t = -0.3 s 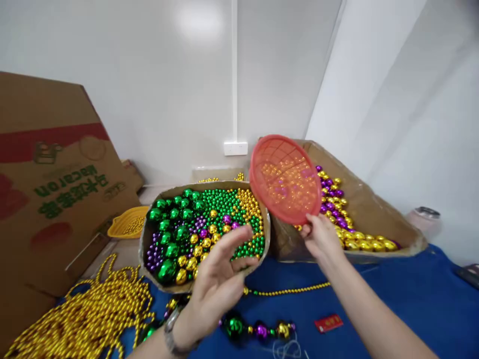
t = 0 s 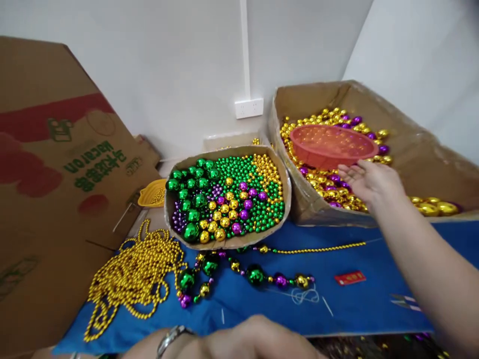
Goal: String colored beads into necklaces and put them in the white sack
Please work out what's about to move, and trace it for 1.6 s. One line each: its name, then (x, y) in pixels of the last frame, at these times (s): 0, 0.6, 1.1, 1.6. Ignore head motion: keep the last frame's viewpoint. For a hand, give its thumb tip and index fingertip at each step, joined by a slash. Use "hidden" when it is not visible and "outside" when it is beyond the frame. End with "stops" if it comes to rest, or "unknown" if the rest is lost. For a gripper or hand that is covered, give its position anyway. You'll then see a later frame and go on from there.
right hand: (354, 152)/(358, 148) (314, 300)/(310, 302) (312, 295)/(310, 297) (323, 300)/(310, 294)

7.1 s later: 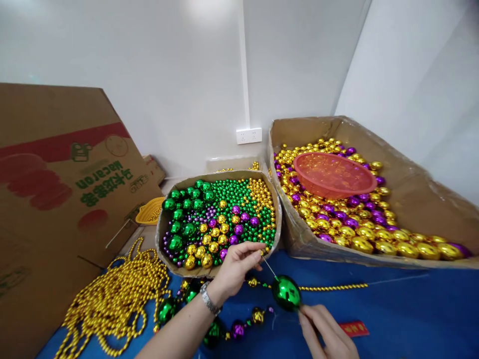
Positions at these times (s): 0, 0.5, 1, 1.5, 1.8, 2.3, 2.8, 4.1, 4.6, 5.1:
multicolored bead necklace: (225, 327) (204, 308) (211, 304) (209, 313) (205, 311) (215, 344) (219, 345) stops
long beading needle: (272, 272) (288, 271) (308, 269) (342, 267) (323, 272) (294, 280) (276, 281) (279, 293) (279, 282) (279, 273)
large green bead: (287, 293) (294, 313) (289, 314) (291, 337) (286, 334) (279, 329) stops
medium purple bead: hidden hidden hidden hidden hidden hidden hidden (261, 267) (279, 282) (291, 293)
left hand: (262, 252)/(265, 247) (294, 298)/(296, 303) (297, 280)/(301, 268) (314, 325)/(320, 319) (303, 318)/(315, 321) (240, 242)/(243, 240) (254, 252)/(257, 241) (267, 273)/(262, 250) (266, 262)/(264, 245) (260, 238)/(266, 238)
right hand: (304, 319)/(296, 308) (306, 323)/(300, 313) (315, 308)/(304, 304) (335, 302)/(324, 289) (334, 299)/(326, 286) (309, 313)/(296, 299) (294, 317)/(283, 305) (300, 321)/(288, 307) (298, 318)/(288, 307) (302, 316)/(293, 305)

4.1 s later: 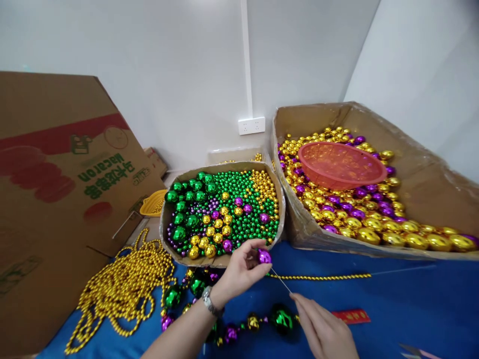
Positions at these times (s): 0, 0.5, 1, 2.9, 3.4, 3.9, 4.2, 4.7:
multicolored bead necklace: (225, 329) (225, 329) (225, 329) (225, 329) (225, 329) (225, 329) (218, 291) (221, 291)
long beading needle: (282, 282) (282, 272) (283, 264) hidden (265, 268) (301, 269) (327, 269) (376, 270)
medium purple bead: (264, 257) (282, 272) (294, 282) hidden (287, 289) (306, 299) (315, 316) (316, 311)
small purple bead: hidden hidden hidden (249, 238) (257, 249) (298, 289) hidden hidden
left hand: (270, 264)/(265, 241) (269, 253)/(267, 236) (262, 229)/(268, 229) (246, 237)/(250, 235) (259, 250)/(260, 244) (296, 283)/(299, 284) (316, 287)/(318, 290) (335, 289)/(346, 304)

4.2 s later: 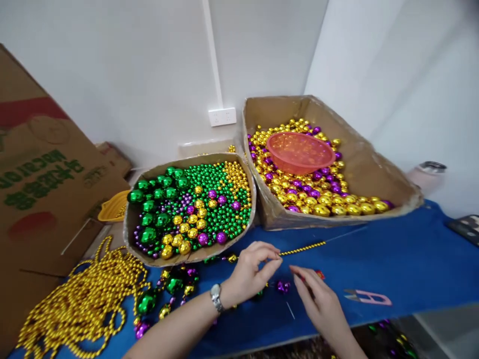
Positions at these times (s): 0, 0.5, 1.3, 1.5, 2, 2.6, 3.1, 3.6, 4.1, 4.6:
multicolored bead necklace: (192, 286) (194, 286) (236, 301) (237, 300) (242, 299) (240, 302) (234, 303) (236, 310) (242, 327) (237, 345)
long beading needle: (284, 243) (312, 236) (379, 240) (368, 250) (373, 265) stops
large green bead: (259, 293) (259, 290) (259, 285) (260, 283) (263, 284) (262, 284) (257, 287) (257, 290) (269, 313) (260, 338)
medium purple bead: (283, 287) (283, 283) (276, 268) (273, 264) (278, 266) (271, 261) (275, 279) (273, 280) (271, 283) (264, 287)
left hand: (281, 262)/(283, 264) (295, 261)/(305, 271) (293, 251)/(288, 256) (293, 241)/(288, 247) (293, 240)/(287, 246) (291, 239)/(285, 245) (300, 258)/(293, 262) (299, 260)/(296, 267) (306, 245)/(302, 250) (304, 241)/(301, 247)
right hand: (295, 279)/(288, 268) (304, 259)/(294, 253) (383, 265)/(378, 264) (381, 271)/(376, 273) (334, 244)/(334, 236) (322, 260)/(294, 242) (293, 243)/(288, 244) (323, 207)/(315, 218) (357, 140)/(372, 164) (345, 121)/(353, 152)

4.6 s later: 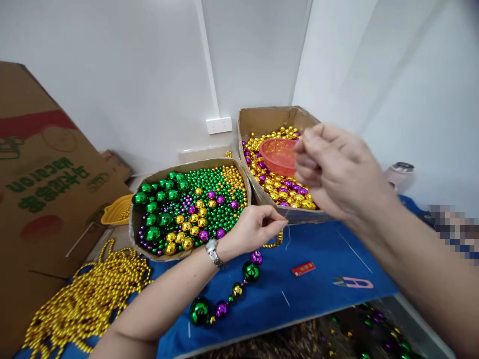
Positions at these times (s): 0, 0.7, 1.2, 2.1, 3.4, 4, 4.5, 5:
multicolored bead necklace: (237, 290) (236, 286) (231, 285) (199, 277) (221, 299) stops
medium purple bead: (257, 257) (261, 257) (254, 246) hidden hidden hidden hidden hidden
small purple bead: hidden hidden (246, 221) hidden (258, 254) (260, 251) (258, 253) hidden
left hand: (288, 223)/(287, 229) (258, 217)/(257, 224) (240, 214)/(241, 220) (232, 233)/(239, 234) (232, 226)/(237, 228) (226, 217)/(228, 215) (236, 238)/(236, 236) (239, 242)/(238, 238)
right hand: (304, 131)/(307, 150) (262, 263)/(261, 253) (243, 224)/(242, 219) (249, 228)/(248, 225) (260, 249)/(259, 255) (263, 249)/(262, 254) (262, 255)/(260, 253) (261, 255)/(258, 254)

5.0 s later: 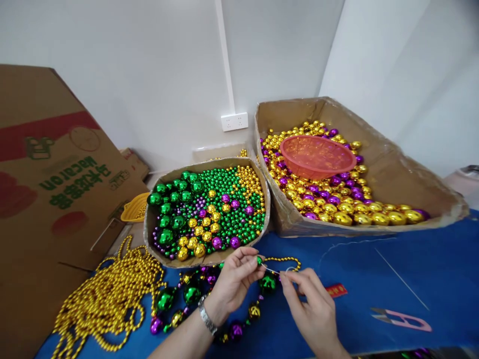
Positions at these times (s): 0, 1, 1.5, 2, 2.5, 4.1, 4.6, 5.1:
multicolored bead necklace: (235, 324) (236, 330) (236, 337) (246, 316) (248, 316) outside (232, 358) (225, 342)
large green bead: (268, 284) (268, 284) (266, 285) (265, 285) (263, 285) (271, 334) (278, 323) (275, 321)
medium purple bead: hidden hidden (287, 282) (278, 286) (277, 276) (290, 319) hidden hidden
left hand: (257, 260)/(255, 253) (281, 253)/(283, 259) (290, 252)/(299, 259) (282, 256)/(278, 262) (278, 241)/(277, 247) (331, 277)/(327, 287) unknown
right hand: (284, 278)/(280, 276) (296, 270)/(286, 259) (300, 263)/(292, 262) (334, 246)/(321, 237) (342, 242)/(319, 240) unknown

